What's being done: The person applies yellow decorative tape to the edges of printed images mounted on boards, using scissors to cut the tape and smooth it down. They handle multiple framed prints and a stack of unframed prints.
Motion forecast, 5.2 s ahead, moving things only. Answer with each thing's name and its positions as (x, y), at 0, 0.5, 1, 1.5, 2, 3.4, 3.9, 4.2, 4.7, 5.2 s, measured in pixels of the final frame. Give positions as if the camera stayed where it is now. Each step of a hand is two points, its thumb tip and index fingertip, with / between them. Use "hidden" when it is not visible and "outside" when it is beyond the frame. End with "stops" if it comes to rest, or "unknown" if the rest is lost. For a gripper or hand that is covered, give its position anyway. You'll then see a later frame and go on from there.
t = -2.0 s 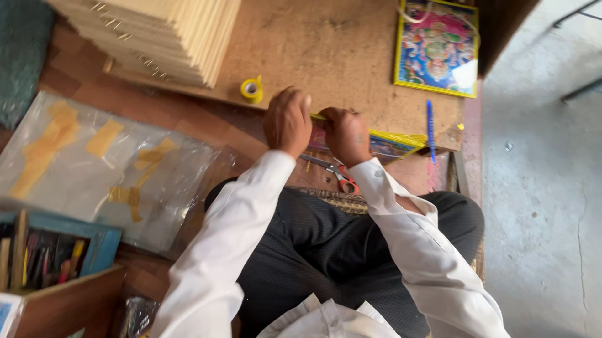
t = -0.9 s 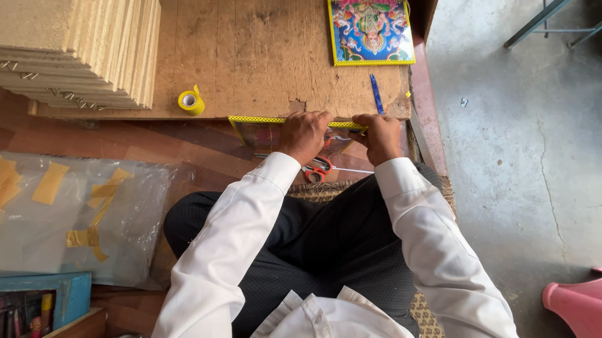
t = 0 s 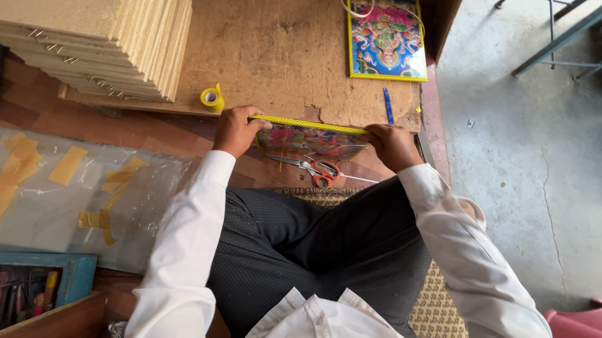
yellow-edged framed goddess print: (309, 139) (309, 133) (302, 148) (307, 144) (311, 139) (294, 80) stops
yellow tape roll: (213, 98) (213, 98) (213, 98) (213, 98) (213, 98) (212, 98) (292, 148) (286, 150) (264, 154) (262, 152)
left hand: (270, 123)/(264, 118) (256, 100)/(254, 94) (249, 94)/(243, 88) (244, 93)/(256, 96) (255, 102)/(267, 108) (223, 103)/(216, 93) (288, 154)/(291, 146) (290, 155)/(290, 151) (280, 154)/(262, 158) (268, 145)/(258, 144)
right hand: (365, 135)/(363, 128) (365, 115)/(374, 104) (364, 105)/(356, 107) (377, 101)/(365, 104) (384, 101)/(372, 103) (304, 147)/(300, 149) (315, 135)/(300, 137) (300, 145)/(298, 147) (312, 136)/(313, 140) (309, 130)/(311, 135)

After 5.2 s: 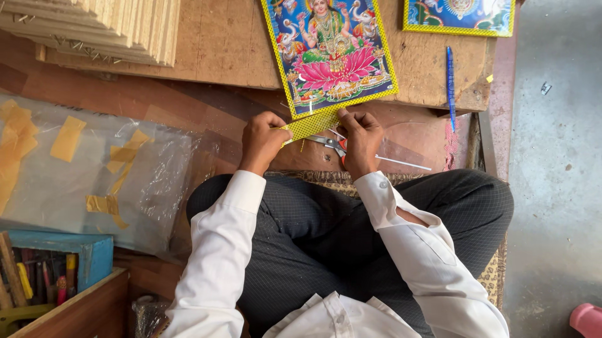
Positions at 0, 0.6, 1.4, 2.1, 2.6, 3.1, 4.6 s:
yellow tape roll: (284, 136) (285, 129) (286, 128) (287, 127) (289, 129) (292, 131) (288, 124)
orange-handled scissors: (334, 146) (334, 146) (334, 146) (334, 146) (334, 146) (334, 146) (316, 193)
left hand: (291, 130)/(280, 128) (292, 117)/(289, 116) (291, 116)/(290, 116) (292, 115)/(291, 116) (295, 114)/(294, 117) (300, 116)/(299, 118) (288, 110)/(287, 112)
right hand: (344, 110)/(345, 117) (341, 107)/(342, 113) (340, 107)/(342, 115) (340, 105)/(341, 113) (307, 112)/(327, 107) (358, 99)/(360, 104) (328, 189)/(315, 199)

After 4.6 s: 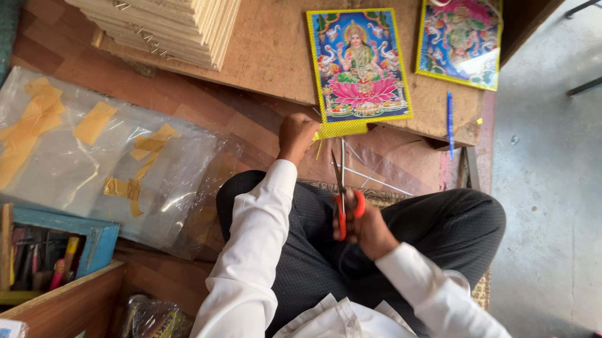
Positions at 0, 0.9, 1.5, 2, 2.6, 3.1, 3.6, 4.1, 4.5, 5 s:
yellow-edged framed goddess print: (358, 66) (358, 66) (358, 66) (358, 66) (358, 66) (358, 66) (401, 108) (411, 137) (398, 133) (400, 137)
yellow tape roll: (315, 136) (310, 140) (307, 141) (304, 141) (284, 86) (269, 76) stops
orange-handled scissors: (342, 195) (335, 180) (335, 180) (333, 178) (341, 172) (340, 161) (373, 178) stops
left hand: (318, 123)/(315, 126) (316, 125)/(318, 126) (315, 126)/(316, 127) (314, 126)/(314, 126) (291, 92)/(282, 73) (312, 93)/(303, 98) (382, 148)/(386, 154) (398, 113)/(406, 78) (384, 124)/(387, 103) (421, 117)/(405, 116)
right hand: (350, 195)/(335, 204) (330, 183)/(325, 176) (330, 186)/(328, 176) (330, 184)/(326, 176) (346, 189)/(351, 173) (345, 174)/(349, 164) (388, 158)/(386, 154) (460, 141)/(460, 127) (438, 133)/(435, 127) (449, 126)/(444, 132)

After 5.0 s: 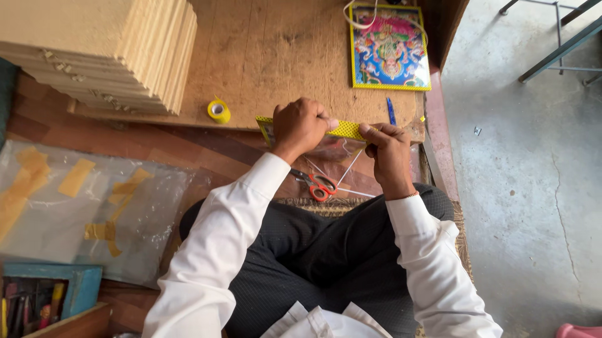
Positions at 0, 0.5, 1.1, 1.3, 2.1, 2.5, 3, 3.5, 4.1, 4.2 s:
yellow-edged framed goddess print: (329, 143) (328, 140) (335, 138) (339, 138) (308, 135) (326, 134) (321, 136) (307, 114) (351, 92) (344, 94)
left hand: (339, 122)/(326, 124) (339, 117)/(322, 112) (334, 123)/(335, 111) (333, 124)/(333, 123) (369, 118)/(368, 116) (314, 114)/(315, 118) (287, 116)/(282, 118) (260, 49)/(263, 71) (304, 151)/(305, 149) (304, 152)/(306, 147)
right hand: (366, 125)/(364, 131) (374, 121)/(379, 115) (347, 129)/(346, 119) (352, 130)/(359, 121) (382, 109)/(367, 112) (377, 106)/(361, 113) (376, 117)/(366, 109) (358, 123)/(345, 125) (384, 116)/(377, 106) (383, 117)/(372, 109)

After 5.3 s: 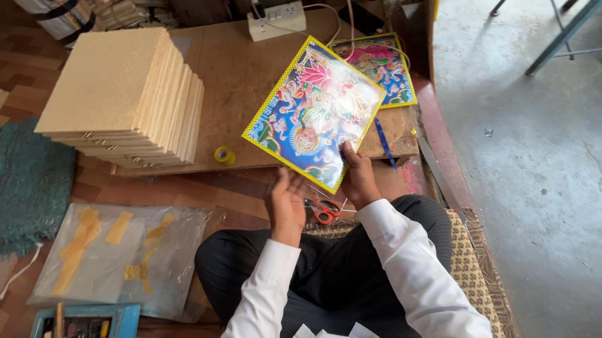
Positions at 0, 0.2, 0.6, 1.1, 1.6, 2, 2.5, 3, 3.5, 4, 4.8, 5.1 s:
yellow-edged framed goddess print: (316, 113) (315, 111) (296, 150) (298, 161) (374, 93) (365, 67) (388, 82) (377, 91) (370, 69) (371, 67) (344, 97) hidden
left hand: (283, 169)/(292, 162) (275, 165)/(280, 159) (240, 178)/(248, 172) (246, 155)/(232, 150) (265, 170)/(260, 165) (275, 165)/(272, 161) (279, 167)/(277, 165) (355, 151)/(333, 117) (351, 116)/(343, 98) (351, 107)/(345, 92) (227, 210)/(221, 203) (179, 317)/(169, 314)
right hand: (346, 143)/(335, 140) (337, 149)/(331, 144) (385, 130)/(351, 132) (348, 149)/(344, 146) (389, 105)/(387, 103) (379, 77)/(376, 78) (412, 99)/(416, 88) (387, 119)/(373, 104) (377, 111)/(375, 89) (409, 102)/(411, 86) (368, 147)/(367, 135) (354, 178)/(351, 168)

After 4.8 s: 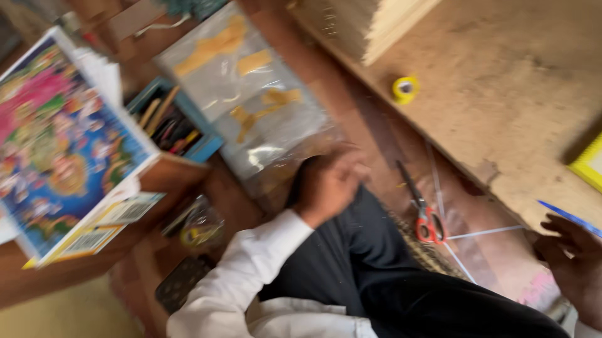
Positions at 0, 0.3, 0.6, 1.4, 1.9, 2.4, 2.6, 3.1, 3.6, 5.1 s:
stack of blue goddess prints: (61, 150) (61, 150) (61, 150) (163, 154) (175, 257) (161, 319) (134, 321) stops
left hand: (358, 170)/(360, 157) (242, 212)/(237, 203) (151, 211)/(120, 191) (229, 243)/(222, 226) (104, 280)/(82, 273) (44, 245)/(1, 229) (98, 214)/(47, 179) (65, 198)/(50, 179) (83, 224)/(54, 202) (99, 233)/(75, 211)
right hand: (540, 236)/(552, 223) (476, 236)/(485, 224) (468, 220)/(477, 211) (244, 180)/(242, 155) (259, 258)/(249, 233) (225, 297)/(224, 279) (223, 263)/(221, 245) (219, 223)/(219, 206) (148, 192)/(148, 161) (149, 175)/(139, 161)

